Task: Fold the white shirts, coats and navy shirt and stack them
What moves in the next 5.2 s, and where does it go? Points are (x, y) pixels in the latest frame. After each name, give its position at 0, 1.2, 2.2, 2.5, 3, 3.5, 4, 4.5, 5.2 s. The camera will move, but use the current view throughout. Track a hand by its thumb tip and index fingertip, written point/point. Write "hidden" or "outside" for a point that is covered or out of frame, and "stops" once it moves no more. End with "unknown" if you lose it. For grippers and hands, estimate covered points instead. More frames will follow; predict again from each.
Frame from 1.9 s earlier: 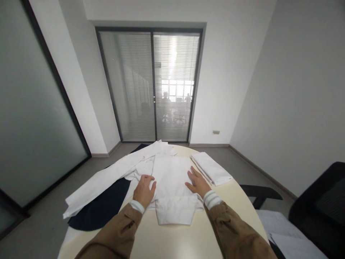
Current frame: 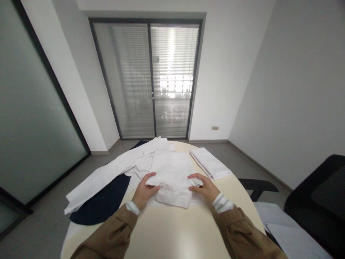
white shirt: (172, 175) (172, 177) (173, 182) (174, 196) (172, 198) (170, 193) (172, 188) stops
left hand: (161, 186)/(156, 175) (154, 195)/(154, 195) (161, 206)/(157, 211) (167, 206)/(170, 194) (170, 215)/(173, 192) (165, 173)/(164, 164) (161, 165)/(160, 157) (152, 173)/(151, 168) (168, 196)/(170, 178)
right hand: (189, 188)/(188, 179) (195, 203)/(188, 185) (181, 210)/(177, 192) (185, 221)/(181, 210) (168, 181)/(169, 167) (175, 172)/(177, 164) (184, 170)/(188, 162) (188, 170)/(192, 162) (170, 185)/(170, 172)

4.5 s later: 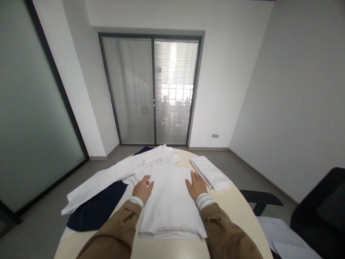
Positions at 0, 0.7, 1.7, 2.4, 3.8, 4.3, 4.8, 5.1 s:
left hand: (151, 182)/(150, 177) (167, 208)/(170, 188) (154, 188)/(154, 180) (156, 189)/(156, 180) (153, 183)/(154, 177) (151, 180)/(149, 177) (149, 183)/(148, 183) (151, 182)/(151, 178)
right hand: (188, 180)/(192, 172) (169, 196)/(169, 181) (183, 184)/(189, 174) (189, 181)/(188, 172) (191, 183)/(190, 177) (190, 184)/(187, 179) (193, 181)/(189, 180) (190, 181)/(187, 178)

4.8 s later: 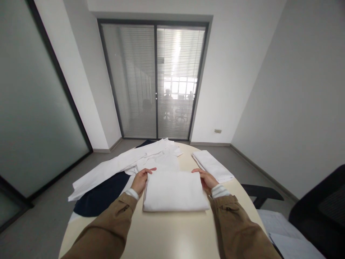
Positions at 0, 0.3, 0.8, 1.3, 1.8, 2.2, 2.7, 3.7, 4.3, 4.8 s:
white shirt: (175, 191) (175, 190) (176, 190) (172, 189) (172, 190) (173, 189) (174, 187) (183, 178) (213, 157) (214, 159)
left hand: (152, 174)/(150, 174) (154, 174)/(153, 169) (170, 192)/(170, 178) (170, 193)/(167, 177) (170, 193)/(167, 178) (162, 185)/(158, 175) (158, 178)/(148, 169) (158, 174)/(157, 171) (164, 188)/(166, 183) (163, 188)/(165, 183)
right hand: (196, 174)/(191, 172) (193, 173)/(189, 171) (185, 172)/(184, 166) (173, 184)/(175, 173) (175, 182)/(177, 173) (185, 177)/(190, 171) (194, 171)/(195, 165) (199, 175)/(196, 170) (221, 164)/(224, 162) unknown

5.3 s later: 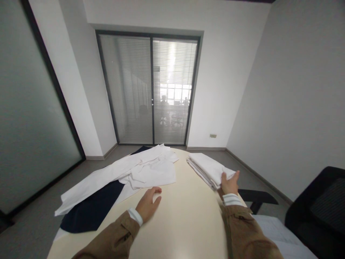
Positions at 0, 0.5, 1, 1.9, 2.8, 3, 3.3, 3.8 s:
white shirt: (115, 172) (115, 172) (115, 172) (114, 182) (117, 187) (118, 188) (126, 188) (126, 188)
left hand: (159, 197)/(161, 191) (159, 197)/(161, 191) (150, 186)/(153, 179) (142, 183)/(149, 174) (137, 189)/(145, 180) (137, 190)/(146, 178) (147, 198)/(156, 186) (157, 197)/(153, 175)
right hand: (223, 172)/(239, 172) (218, 170)/(221, 166) (203, 176)/(204, 169) (202, 177)/(204, 170) (202, 177)/(204, 170) (202, 177)/(204, 170) (202, 177)/(203, 169) (181, 195)/(177, 181)

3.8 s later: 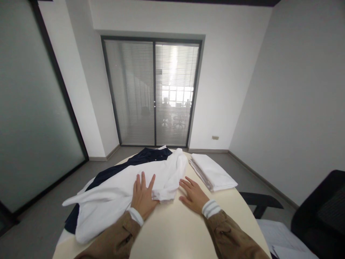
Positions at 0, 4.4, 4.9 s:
white shirt: (128, 189) (168, 214) (165, 215)
left hand: (159, 198)/(155, 177) (145, 187)/(144, 175) unknown
right hand: (182, 197)/(179, 183) (199, 179)/(194, 175) (188, 191)/(186, 183)

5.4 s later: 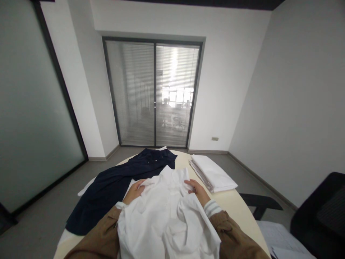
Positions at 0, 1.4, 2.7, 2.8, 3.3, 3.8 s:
white shirt: (166, 214) (163, 197) (163, 191) (164, 191) (163, 189) (162, 185)
right hand: (189, 192)/(185, 182) (187, 179)/(195, 178) (201, 181)/(199, 178) (205, 178)/(202, 174) (193, 192)/(200, 173) (197, 190)/(203, 169)

